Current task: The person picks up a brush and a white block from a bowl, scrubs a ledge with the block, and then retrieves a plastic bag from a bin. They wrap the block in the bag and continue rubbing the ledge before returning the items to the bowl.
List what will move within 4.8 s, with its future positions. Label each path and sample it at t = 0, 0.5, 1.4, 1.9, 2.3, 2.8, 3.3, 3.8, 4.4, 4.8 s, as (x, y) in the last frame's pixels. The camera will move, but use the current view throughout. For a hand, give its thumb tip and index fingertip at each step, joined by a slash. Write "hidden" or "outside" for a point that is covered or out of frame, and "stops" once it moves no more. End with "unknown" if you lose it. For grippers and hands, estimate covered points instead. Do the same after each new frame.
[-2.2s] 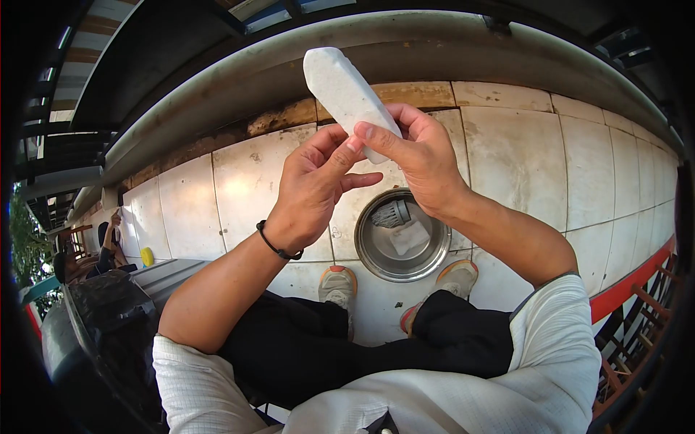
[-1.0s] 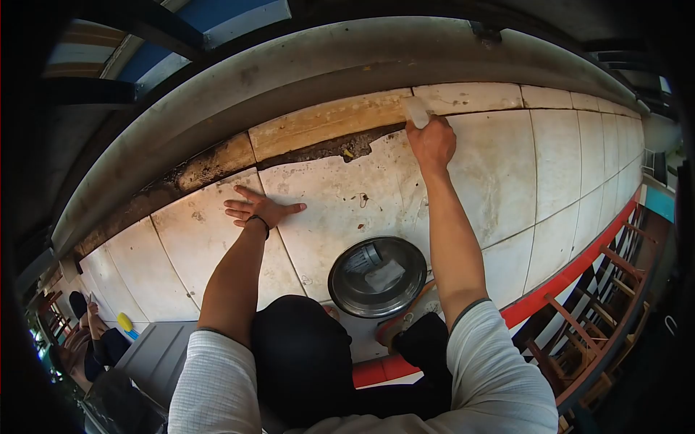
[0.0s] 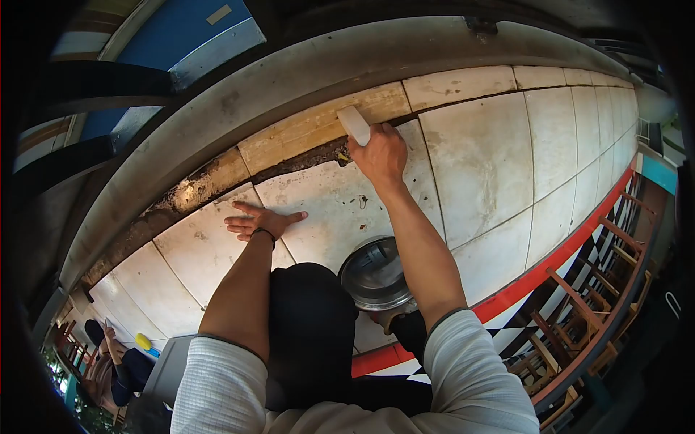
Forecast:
white scrubbing block: (355, 126) (389, 114) (406, 107) (408, 104) (408, 107) (393, 107) (345, 124) (337, 125) (402, 98) (402, 96)
right hand: (355, 138)/(373, 130) (384, 126)/(403, 122) (400, 118)/(416, 120) (400, 115)/(417, 118) (400, 117)/(417, 116) (388, 121)/(404, 119) (347, 142)/(362, 130) (341, 140)/(354, 131) (396, 111)/(410, 115) (391, 110)/(409, 110)

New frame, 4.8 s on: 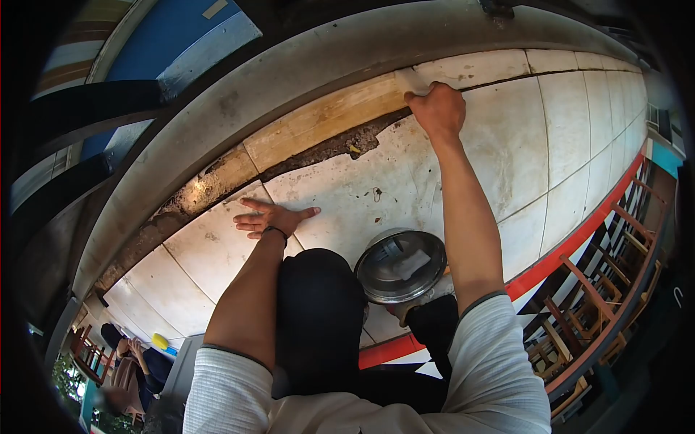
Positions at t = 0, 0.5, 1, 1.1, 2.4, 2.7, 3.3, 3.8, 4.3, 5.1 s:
white scrubbing block: (415, 84) (418, 94) (415, 131) (422, 146) (420, 161) stops
right hand: (404, 98)/(422, 98) (413, 105)/(428, 106) (417, 150)/(434, 138) (423, 164)/(439, 151) unknown

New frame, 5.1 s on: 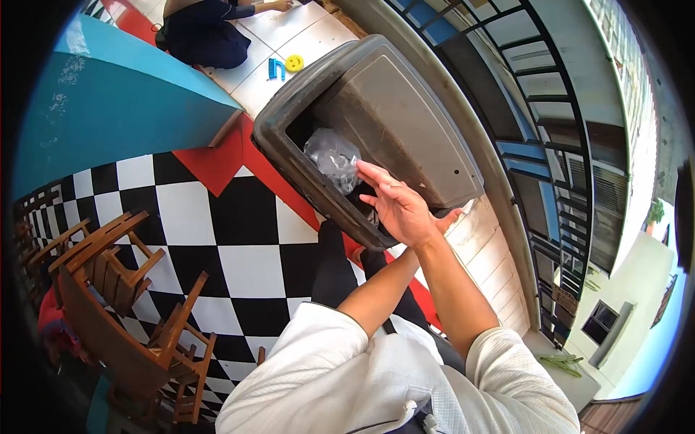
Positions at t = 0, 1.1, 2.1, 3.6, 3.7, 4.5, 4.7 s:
white scrubbing block: (468, 205) (468, 205) (468, 205) (478, 194) (477, 192) (477, 181) (472, 175)
clear plastic bag: (332, 158) (525, 290) (546, 260) (478, 207) (478, 206) (473, 192) (468, 186)
gray bin swing lid: (400, 128) (405, 153) (405, 153) hidden hidden hidden hidden
left hand: (462, 211)/(402, 185) (515, 283)/(510, 280) (550, 281)/(553, 279) (454, 177)/(442, 159) (454, 176)/(442, 158) unknown
right hand: (386, 185)/(361, 166) (525, 315)/(526, 313) (528, 260)/(532, 251) (476, 197)/(481, 198) (477, 194)/(482, 194) (473, 181)/(476, 181) (468, 178)/(472, 178)

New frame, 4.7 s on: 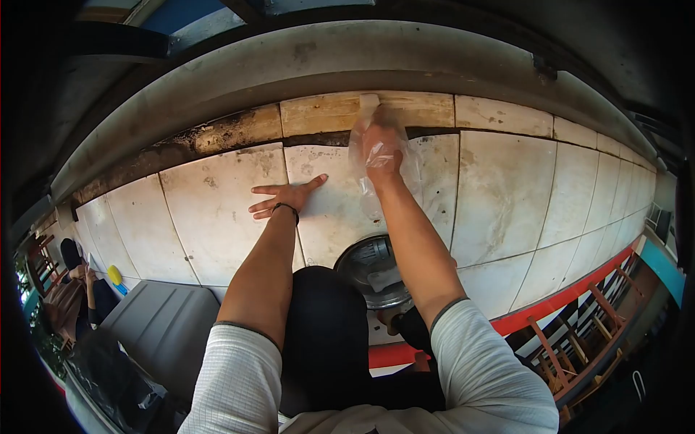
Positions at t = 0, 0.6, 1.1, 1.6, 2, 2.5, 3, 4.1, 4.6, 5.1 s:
white scrubbing block: (368, 111) (304, 124) (304, 121) (307, 117) (355, 114) (347, 112) (353, 109) (359, 110) (310, 115) (328, 112)
clear plastic bag: (381, 151) (324, 163) (324, 158) (329, 155) (373, 151) (366, 147) (376, 147) (377, 145) (339, 150) (350, 147)
left hand: (323, 178)/(252, 193) (296, 181)/(244, 192) (286, 179)/(240, 192) (293, 181)/(250, 193) (322, 178)/(252, 193) (321, 179)/(253, 194) (323, 177)/(251, 192) (324, 178)/(251, 193) (306, 179)/(252, 193) (322, 178)/(251, 192)
right hand: (360, 133)/(375, 117) (314, 144)/(322, 127) (307, 139)/(317, 127) (309, 135)/(319, 124) (346, 130)/(352, 131) (342, 133)/(343, 128) (346, 124)/(357, 117) (352, 129)/(365, 124) (317, 134)/(327, 123) (332, 123)/(341, 119)

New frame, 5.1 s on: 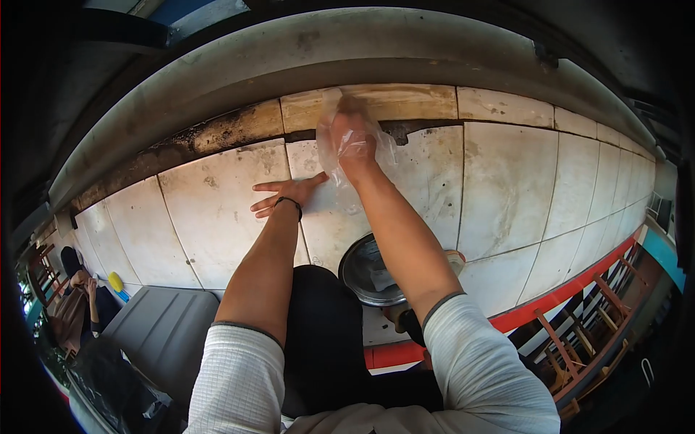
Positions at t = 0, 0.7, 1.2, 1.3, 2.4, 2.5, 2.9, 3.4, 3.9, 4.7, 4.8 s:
white scrubbing block: (331, 105) (363, 107) (377, 109) (397, 106) (445, 117) (459, 118) (449, 114) (464, 116) (432, 117) (485, 132) (491, 125)
clear plastic bag: (354, 141) (389, 140) (401, 143) (424, 139) (451, 151) (473, 154) (453, 148) (481, 142) (459, 144) (510, 186) (508, 181)
right hand: (335, 116)/(344, 113) (367, 119)/(373, 105) (382, 116)/(389, 106) (404, 116)/(410, 102) (445, 126)/(450, 123) (453, 123)/(458, 122) (446, 126)/(448, 122) (457, 116)/(458, 113) (435, 114)/(439, 111) (488, 151)/(505, 127) (491, 145)/(505, 126)

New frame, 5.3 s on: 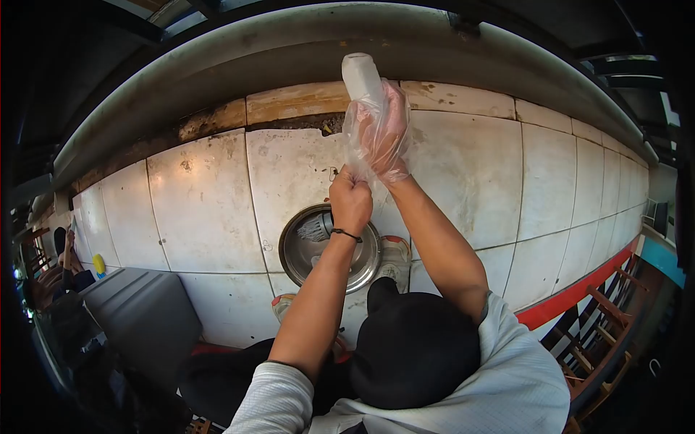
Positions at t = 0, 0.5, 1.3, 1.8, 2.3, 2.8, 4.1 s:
white scrubbing block: (363, 85) (361, 88) (391, 105) (402, 97) (390, 99) (408, 96) (355, 93)
clear plastic bag: (378, 136) (370, 148) (404, 142) (419, 128) (406, 125) (423, 121) (369, 118)
left hand: (360, 187)/(359, 166) (368, 198)/(367, 182) (404, 209)/(401, 184) (413, 160)/(432, 168) (406, 155)/(415, 164) (373, 147)/(362, 146) (253, 163)/(200, 181)
right hand: (360, 106)/(383, 85) (362, 108)/(361, 102) (391, 118)/(403, 102) (403, 106)/(413, 98) (389, 106)/(395, 105) (399, 103)/(411, 103) (346, 99)/(356, 98)

